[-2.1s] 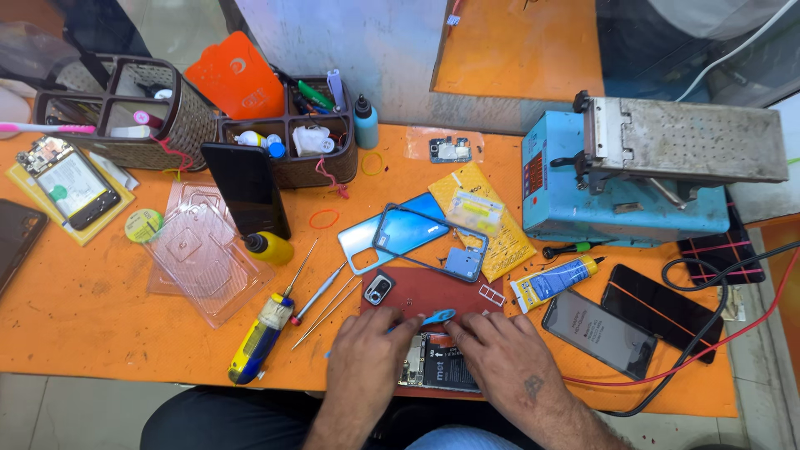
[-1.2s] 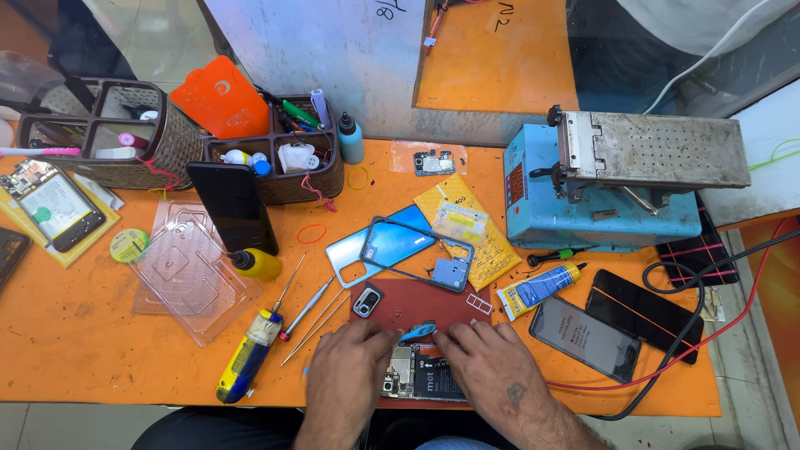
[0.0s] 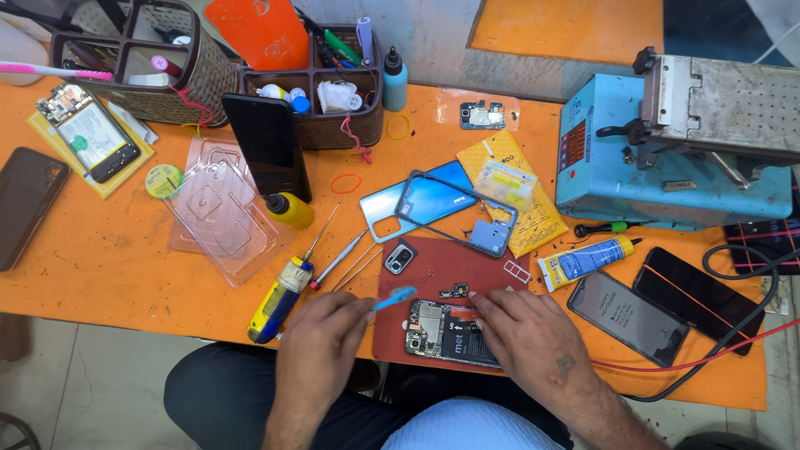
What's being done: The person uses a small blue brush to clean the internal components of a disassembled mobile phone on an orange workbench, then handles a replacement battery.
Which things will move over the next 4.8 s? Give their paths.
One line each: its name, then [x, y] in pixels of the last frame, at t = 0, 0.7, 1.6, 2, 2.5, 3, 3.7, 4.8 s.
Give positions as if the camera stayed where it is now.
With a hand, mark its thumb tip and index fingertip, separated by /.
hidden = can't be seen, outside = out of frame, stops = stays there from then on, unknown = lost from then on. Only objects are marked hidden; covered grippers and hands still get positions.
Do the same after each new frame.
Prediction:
small blue brush: [381, 304] [335, 289] [338, 294] [339, 293] [342, 293] [417, 308] [385, 295] [423, 302]
opened phone with exposed battery: [458, 336] [447, 343] [514, 284] [510, 292] [520, 300] [501, 298] [477, 343] [466, 343]
red charging cable: [690, 365] [690, 365] [678, 373] [673, 376] [679, 378] [667, 382] [686, 383] [672, 376]
left hand: [368, 317]/[367, 304] [334, 304]/[323, 294] [335, 307]/[325, 297] [337, 306]/[326, 296] [340, 308]/[330, 296] [404, 328]/[404, 310] [375, 313]/[371, 294] [405, 326]/[409, 304]
right hand: [480, 331]/[477, 299] [470, 386]/[467, 311] [528, 307]/[498, 305] [556, 292]/[496, 301] [543, 323]/[507, 317] [519, 310]/[484, 295] [506, 374]/[484, 314] [473, 388]/[475, 322]

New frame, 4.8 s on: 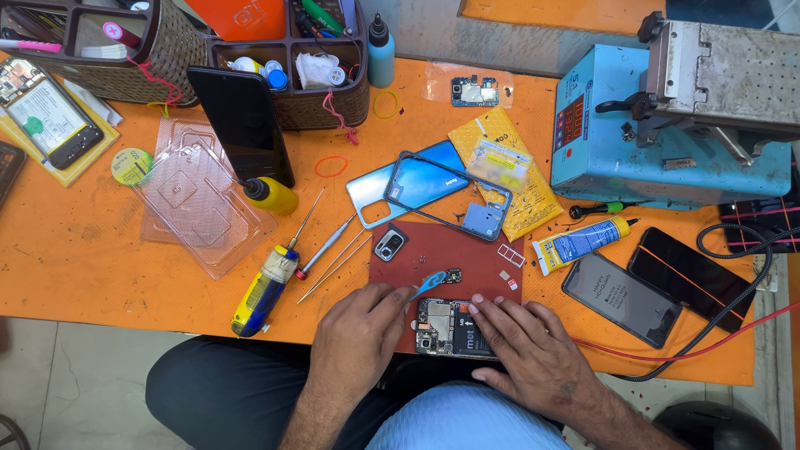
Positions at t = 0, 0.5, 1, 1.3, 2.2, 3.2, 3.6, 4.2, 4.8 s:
small blue brush: [421, 289] [421, 285] [431, 285] [433, 284] [397, 292] [424, 287] [420, 289] [427, 286] [438, 289]
left hand: [403, 314]/[406, 291] [395, 307]/[410, 280] [407, 309]/[418, 286] [408, 312]/[421, 288] [378, 322]/[387, 295] [398, 315]/[412, 292] [391, 313]/[407, 290] [400, 318]/[418, 291] [407, 319]/[425, 293]
right hand: [473, 373]/[475, 307] [460, 335]/[459, 279] [466, 331]/[458, 284] [464, 331]/[457, 286] [458, 296]/[453, 275] [478, 326]/[460, 287] [479, 330]/[461, 287] [483, 329]/[461, 289] [484, 330]/[462, 295]

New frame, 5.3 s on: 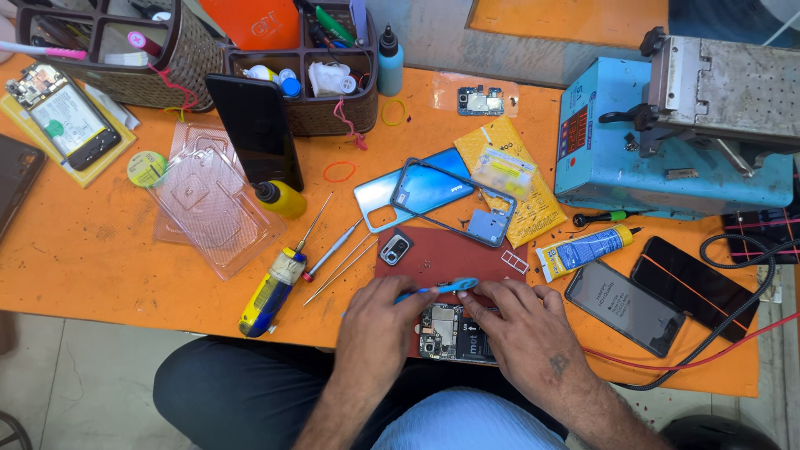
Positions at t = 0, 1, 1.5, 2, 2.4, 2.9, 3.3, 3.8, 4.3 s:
small blue brush: [440, 290] [446, 289] [433, 292] [443, 287] [447, 286] [412, 297] [417, 290] [416, 289] [427, 287]
left hand: [415, 313]/[433, 290] [410, 317]/[428, 295] [405, 316]/[426, 293] [410, 317]/[427, 294] [412, 314]/[429, 291] [383, 322]/[395, 303] [391, 315]/[405, 295] [391, 315]/[405, 296] [398, 311]/[411, 292]

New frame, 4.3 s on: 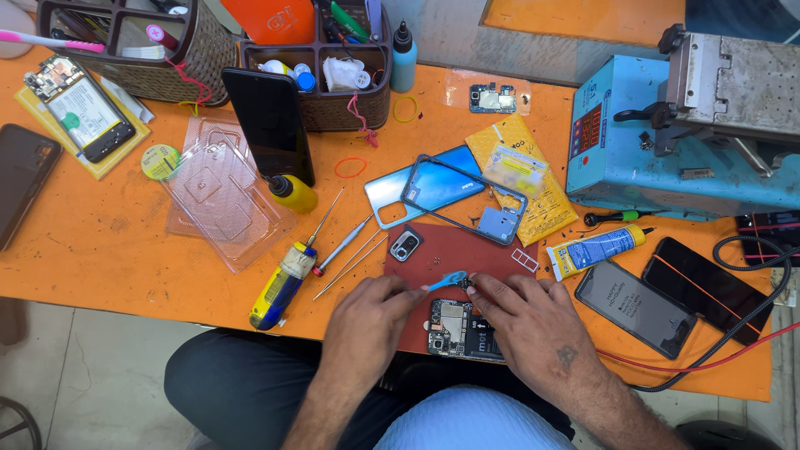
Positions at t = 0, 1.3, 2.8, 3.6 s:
small blue brush: [435, 285] [435, 285] [431, 288] [370, 272]
left hand: [405, 309]/[419, 290] [410, 313]/[424, 295] [408, 309]/[421, 294] [355, 297]/[352, 279]
right hand: [496, 330]/[471, 291] [494, 332]/[471, 292] [498, 332]/[472, 292] [485, 363]/[499, 296]

